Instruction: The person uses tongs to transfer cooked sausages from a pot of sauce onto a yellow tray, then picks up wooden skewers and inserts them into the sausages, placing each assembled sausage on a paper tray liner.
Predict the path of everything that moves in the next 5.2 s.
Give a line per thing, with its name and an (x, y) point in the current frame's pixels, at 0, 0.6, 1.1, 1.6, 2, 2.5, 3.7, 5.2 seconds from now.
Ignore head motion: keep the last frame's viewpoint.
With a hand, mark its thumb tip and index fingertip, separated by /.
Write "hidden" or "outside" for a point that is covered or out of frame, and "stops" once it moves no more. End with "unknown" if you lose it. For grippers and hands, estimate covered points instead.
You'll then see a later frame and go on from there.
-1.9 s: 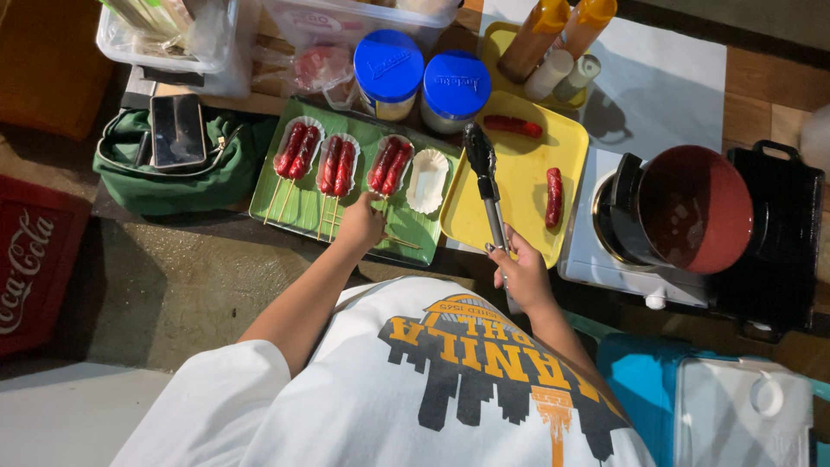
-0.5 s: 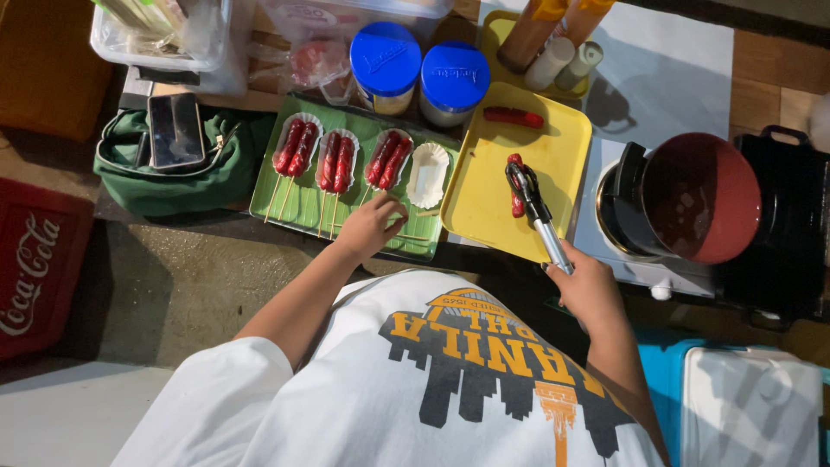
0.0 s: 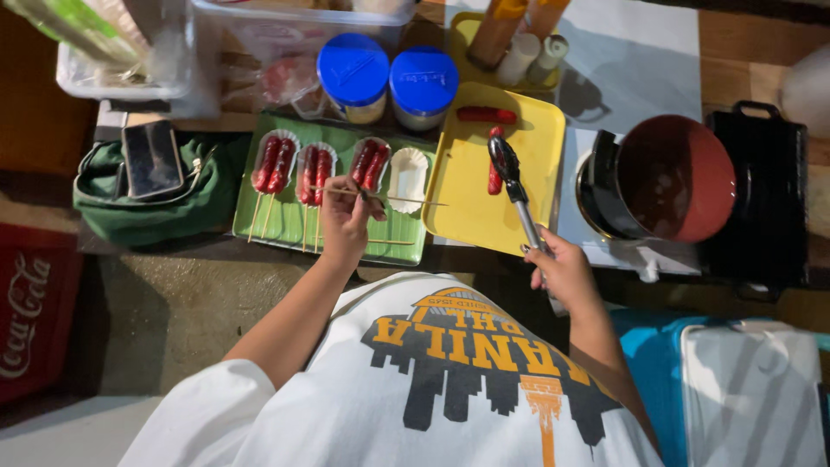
metal tongs with black tips: (521, 208) (525, 208) (526, 200) (536, 196) (532, 196) (523, 197) (528, 193) (538, 186)
red sausage: (495, 161) (512, 137) (524, 122) (543, 115) (537, 114) (525, 118) (535, 111) (523, 144)
wooden skewer: (389, 197) (442, 213) (475, 199) (483, 204) (481, 203) (474, 201) (482, 190) (468, 196)
left hand: (365, 195)/(356, 189) (421, 231)/(446, 225) (447, 237)/(450, 229) (448, 247)/(451, 238) (447, 246)/(450, 237) (451, 229)/(446, 219) (453, 220)/(468, 225) (436, 230)/(447, 226)
right hand: (529, 252)/(529, 226) (531, 239)/(516, 219) (530, 234)/(514, 210) (534, 229)/(524, 204) (530, 229)/(520, 203) (510, 240)/(509, 210) (509, 246)/(511, 212) (521, 232)/(520, 204)

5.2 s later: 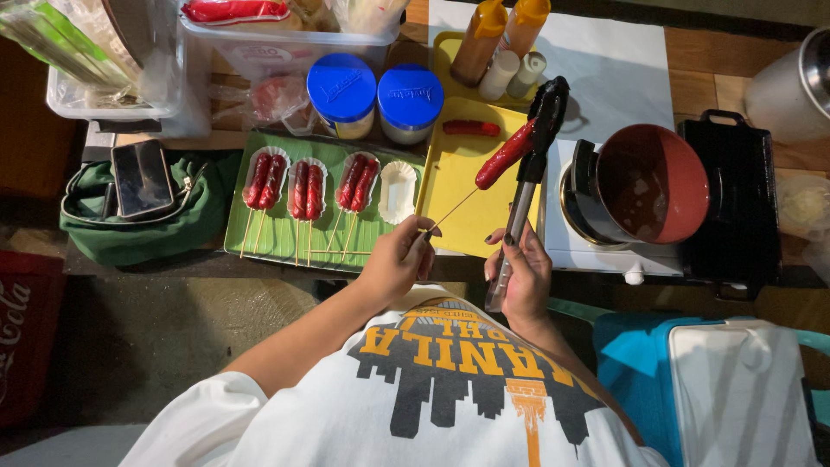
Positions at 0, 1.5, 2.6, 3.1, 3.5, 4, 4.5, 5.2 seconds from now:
metal tongs with black tips: (524, 195) (529, 203) (545, 121) (542, 203) (532, 216) (527, 214) (520, 217) (522, 209)
red sausage: (507, 154) (391, 187) stops
red sausage: (471, 128) (471, 128) (481, 132) (480, 163) (485, 159) (501, 137) (499, 125) (507, 115)
wooden skewer: (456, 206) (383, 226) stops
wooden skewer: (346, 253) (346, 253) (346, 253) (363, 256) (352, 258) (399, 238) (417, 240) (421, 248)
left hand: (426, 240)/(437, 236) (378, 247)/(382, 242) (356, 260)/(357, 242) (362, 258)/(360, 254) (358, 267)/(357, 260) (386, 227)/(389, 223) (422, 243)/(436, 237) (400, 247)/(404, 232)
right hand: (509, 239)/(507, 212) (510, 247)/(520, 215) (579, 129)/(560, 114) (569, 238)/(567, 210) (550, 260)/(556, 230) (535, 258)/(537, 233) (527, 256)/(518, 237) (526, 249)/(516, 226)

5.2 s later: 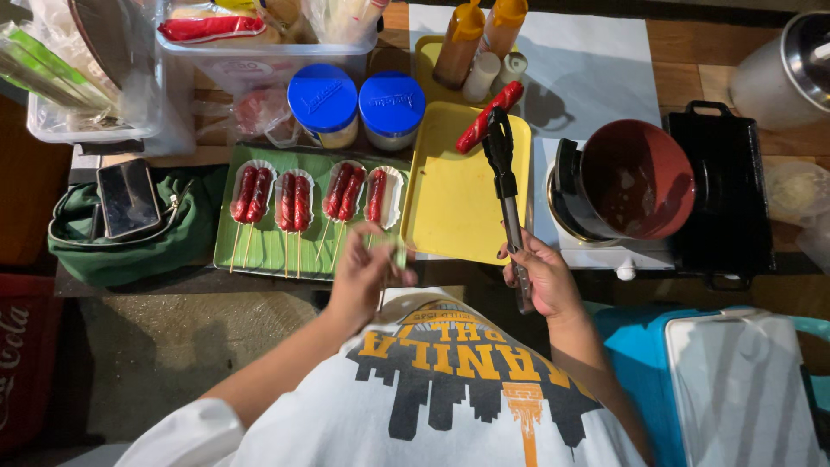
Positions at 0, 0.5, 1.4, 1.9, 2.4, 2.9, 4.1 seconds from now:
metal tongs with black tips: (510, 210) (508, 214) (501, 214) (485, 227) (494, 210) (485, 215) (493, 219)
red sausage: (489, 117) (485, 116) (469, 125) (438, 146) (438, 169) (431, 179) (391, 200)
wooden skewer: (386, 263) (425, 208) (418, 202) (405, 206) (408, 217) (405, 225) (382, 238)
left hand: (389, 254)/(392, 239) (403, 248)/(420, 223) (400, 240)/(415, 220) (396, 228)/(411, 214) (400, 236)/(415, 222) (396, 235)/(411, 234) (383, 248)/(388, 249)
right hand: (515, 250)/(505, 227) (517, 254)/(504, 232) (513, 259)/(504, 236) (504, 271)/(493, 244) (506, 254)/(498, 230) (499, 262)/(494, 236) (498, 270)/(513, 234)

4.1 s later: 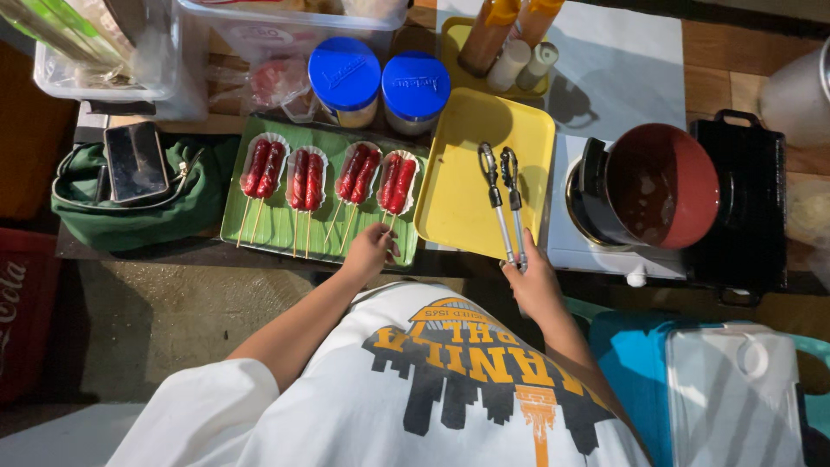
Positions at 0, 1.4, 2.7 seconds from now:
metal tongs with black tips: (507, 214) (499, 197) (499, 197)
left hand: (390, 233)/(395, 235) (292, 250)/(298, 239) outside
right hand: (506, 266)/(525, 231) (442, 274)/(445, 265) (494, 299)/(488, 279)

